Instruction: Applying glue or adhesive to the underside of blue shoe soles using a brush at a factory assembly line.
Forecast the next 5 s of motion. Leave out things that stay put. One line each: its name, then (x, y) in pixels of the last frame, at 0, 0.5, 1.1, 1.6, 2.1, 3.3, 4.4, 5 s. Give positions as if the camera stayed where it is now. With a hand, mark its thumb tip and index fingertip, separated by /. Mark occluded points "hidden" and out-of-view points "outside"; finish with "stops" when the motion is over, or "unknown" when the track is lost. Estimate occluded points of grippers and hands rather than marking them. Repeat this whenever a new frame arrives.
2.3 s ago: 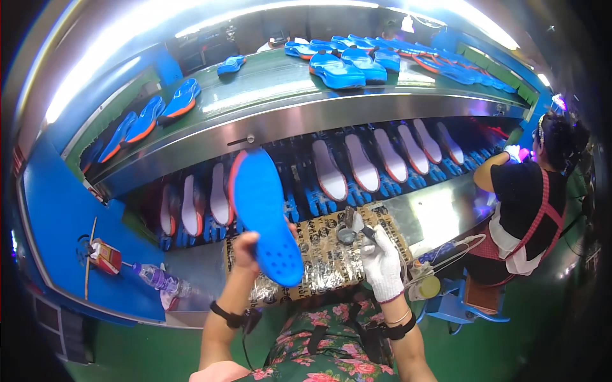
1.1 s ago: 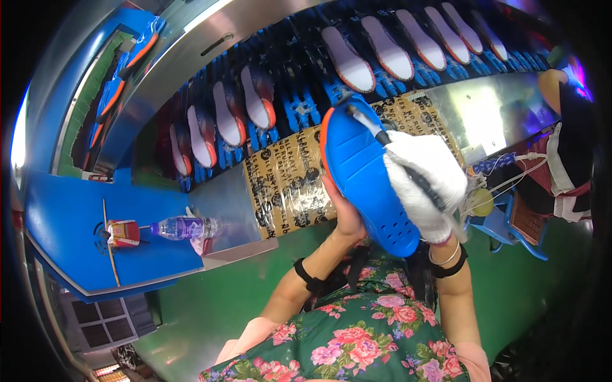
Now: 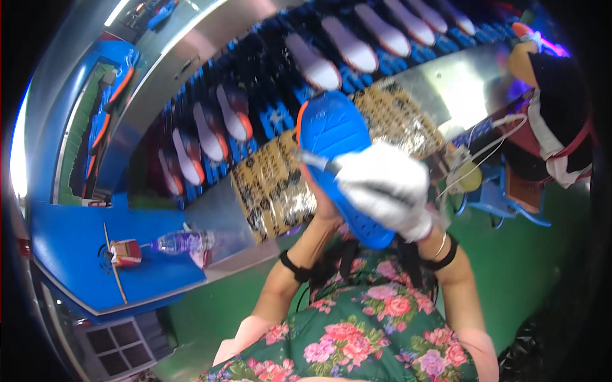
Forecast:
glue brush with tube: (333, 168) (338, 158) (348, 161) (336, 183) (344, 182) (331, 210) (354, 156) (339, 165)
blue shoe sole with orange edge: (344, 170) (336, 177) (331, 163) (319, 145) (309, 144) (340, 144) (334, 165) (344, 165)
left hand: (289, 173)/(328, 146) (287, 170)/(330, 144) (278, 159)/(325, 135) (268, 147)/(334, 126) (265, 138)/(323, 115) (309, 102)/(354, 120) (301, 189)/(353, 170) (323, 186)/(357, 173)
right hand: (351, 186)/(346, 174) (354, 190)/(346, 177) (359, 184)/(354, 172) (350, 201)/(345, 193) (354, 196)/(351, 187) (349, 212)/(343, 205) (365, 169)/(361, 152) (357, 182)/(353, 170)

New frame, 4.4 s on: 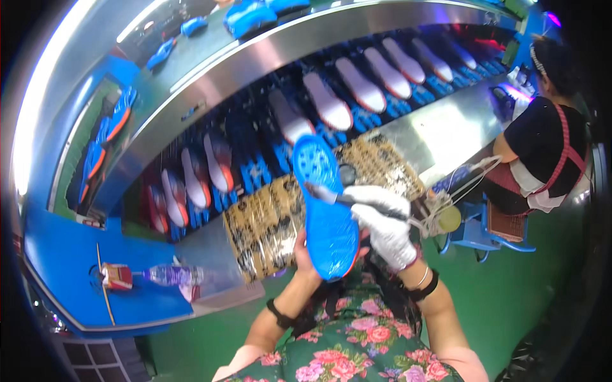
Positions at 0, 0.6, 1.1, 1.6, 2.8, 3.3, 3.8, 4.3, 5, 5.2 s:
glue brush with tube: (344, 200) (331, 207) (349, 189) (322, 207) (318, 240) (324, 256) (327, 242) (333, 189) (337, 201) (349, 199)
blue shoe sole with orange edge: (325, 207) (334, 207) (331, 190) (308, 171) (322, 159) (347, 164) (337, 159) (317, 181) (135, 87) (135, 87)
left hand: (294, 228)/(343, 212) (315, 225)/(346, 215) (303, 214)/(340, 201) (282, 194)/(334, 172) (273, 175)/(333, 159) (283, 166)/(340, 165) (287, 176)/(337, 171) (279, 195)/(326, 189) (108, 143)/(143, 115) (134, 139)/(144, 118)
right hand: (353, 211)/(350, 196) (345, 222)/(342, 211) (353, 206)/(353, 198) (337, 227)/(331, 218) (334, 254)/(329, 247) (343, 269)/(331, 262) (339, 249)/(336, 240) (344, 205)/(342, 195) (349, 200)/(345, 191) (358, 199)/(355, 190)

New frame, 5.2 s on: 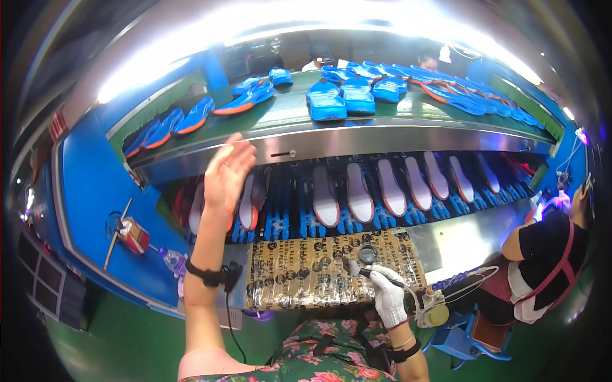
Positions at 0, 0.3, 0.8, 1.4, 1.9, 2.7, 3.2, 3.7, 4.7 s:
glue brush with tube: (366, 273) (371, 271) (374, 270) (382, 271) (387, 273) (383, 274) (379, 270) (383, 257) (363, 248)
blue shoe sole with orange edge: (325, 101) (325, 101) (325, 101) (325, 101) (325, 101) (397, 99) (324, 110) (280, 210) (351, 284)
blue shoe sole with orange edge: (358, 96) (358, 96) (358, 96) (358, 96) (358, 98) (403, 96) stops
blue shoe sole with orange edge: (389, 90) (389, 90) (389, 90) (385, 89) (428, 100) stops
left hand: (227, 146)/(238, 135) (237, 111)/(210, 86) (233, 124)/(205, 98) (379, 108)/(378, 87) (376, 96)/(369, 67) (407, 122)/(398, 103) (279, 118)/(286, 109) (274, 218)/(284, 205) (316, 269)/(349, 266)
right hand: (374, 276)/(374, 268) (379, 275)/(379, 267) (381, 273)/(381, 266) (390, 276)/(390, 269) (393, 277)/(393, 270) (391, 277)/(390, 271) (387, 272)/(386, 267) (393, 260)/(391, 252) (361, 271)/(361, 259)

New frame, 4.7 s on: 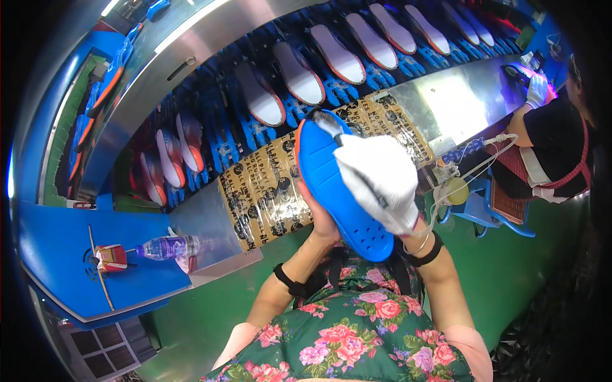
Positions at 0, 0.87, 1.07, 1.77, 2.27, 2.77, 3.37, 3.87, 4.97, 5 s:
glue brush with tube: (340, 139) (320, 197) (325, 186) (322, 209) (333, 200) (323, 235) (332, 220) (339, 187) (331, 152) (327, 163)
blue shoe sole with orange edge: (342, 186) (329, 181) (325, 178) (309, 164) (299, 158) (316, 151) (316, 156) (287, 196) (339, 174) (339, 174)
left hand: (293, 181)/(334, 158) (287, 180)/(327, 152) (282, 173)/(324, 152) (263, 160)/(330, 146) (253, 151)/(318, 134) (266, 126)/(334, 126) (282, 124)/(327, 130) (242, 203)/(281, 187) (311, 195)/(346, 177) (311, 194)/(345, 175)
right hand: (348, 171)/(343, 157) (339, 209)/(333, 197) (341, 208)/(334, 197) (337, 226)/(330, 219) (343, 221)/(338, 214) (340, 249)/(332, 243) (342, 222)/(338, 214) (350, 190)/(346, 181) (344, 184)/(336, 172) (342, 188)/(334, 176)

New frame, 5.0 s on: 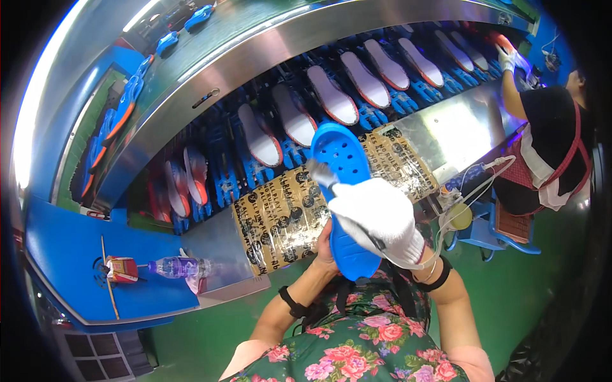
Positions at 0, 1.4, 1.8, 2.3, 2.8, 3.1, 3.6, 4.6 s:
glue brush with tube: (335, 188) (326, 238) (338, 227) (339, 226) (334, 243) (338, 229) (392, 172) (375, 179)
blue shoe sole with orange edge: (346, 201) (309, 164) (322, 161) (347, 161) (365, 161) (337, 149) (262, 162) (162, 54)
left hand: (320, 220)/(352, 202) (287, 180)/(342, 156) (289, 176)/(344, 155) (294, 155)/(356, 155) (308, 153)/(357, 157) (297, 153)/(345, 151) (210, 190)/(285, 161) (311, 2)/outside
right hand: (349, 211)/(341, 200) (341, 249)/(335, 241) (351, 236)/(349, 224) (352, 244)/(345, 237) (352, 259)/(342, 253) (354, 233)/(350, 224) (400, 179)/(397, 165) (385, 181)/(382, 171)

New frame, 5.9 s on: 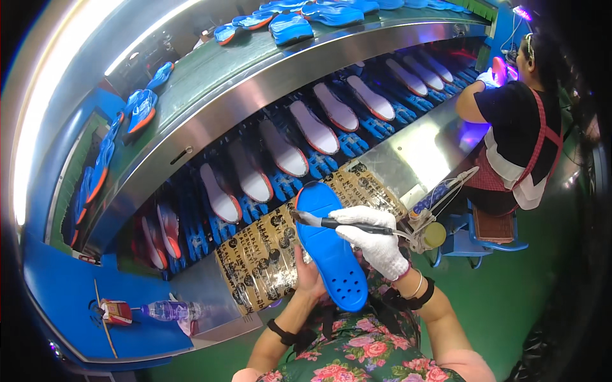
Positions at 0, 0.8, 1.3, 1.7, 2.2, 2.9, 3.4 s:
glue brush with tube: (330, 223) (319, 209) (311, 242) (326, 226) (322, 214) (310, 253) (316, 257)
blue shoe sole with orange edge: (331, 246) (330, 236) (320, 243) (325, 236) (314, 219) (294, 219) (294, 218)
left hand: (294, 250)/(334, 236) (294, 239)/(319, 220) (282, 242)/(313, 222) (285, 235)/(313, 218) (273, 223)/(307, 207) (260, 228)/(316, 220) (252, 212)/(307, 206)
right hand: (340, 232)/(336, 219) (330, 236)/(323, 224) (326, 252)/(323, 242) (339, 236)/(337, 229) (331, 236)/(329, 227) (324, 267)/(320, 260) (325, 274)/(321, 268)

